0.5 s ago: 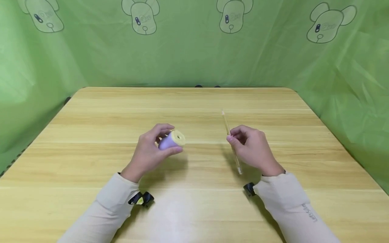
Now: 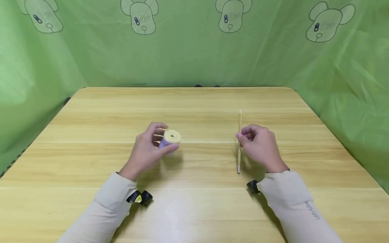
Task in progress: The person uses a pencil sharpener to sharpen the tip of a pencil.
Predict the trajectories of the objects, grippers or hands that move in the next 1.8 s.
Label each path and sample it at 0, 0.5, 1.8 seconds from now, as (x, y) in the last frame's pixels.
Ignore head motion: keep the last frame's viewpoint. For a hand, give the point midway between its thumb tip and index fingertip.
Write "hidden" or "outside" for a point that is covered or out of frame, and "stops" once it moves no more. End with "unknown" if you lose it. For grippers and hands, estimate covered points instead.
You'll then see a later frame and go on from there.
purple pencil sharpener with yellow lid: (170, 141) (169, 145) (172, 152)
yellow wooden pencil: (239, 142) (240, 150) (238, 158)
left hand: (182, 138) (180, 140) (184, 149)
right hand: (247, 135) (247, 143) (245, 152)

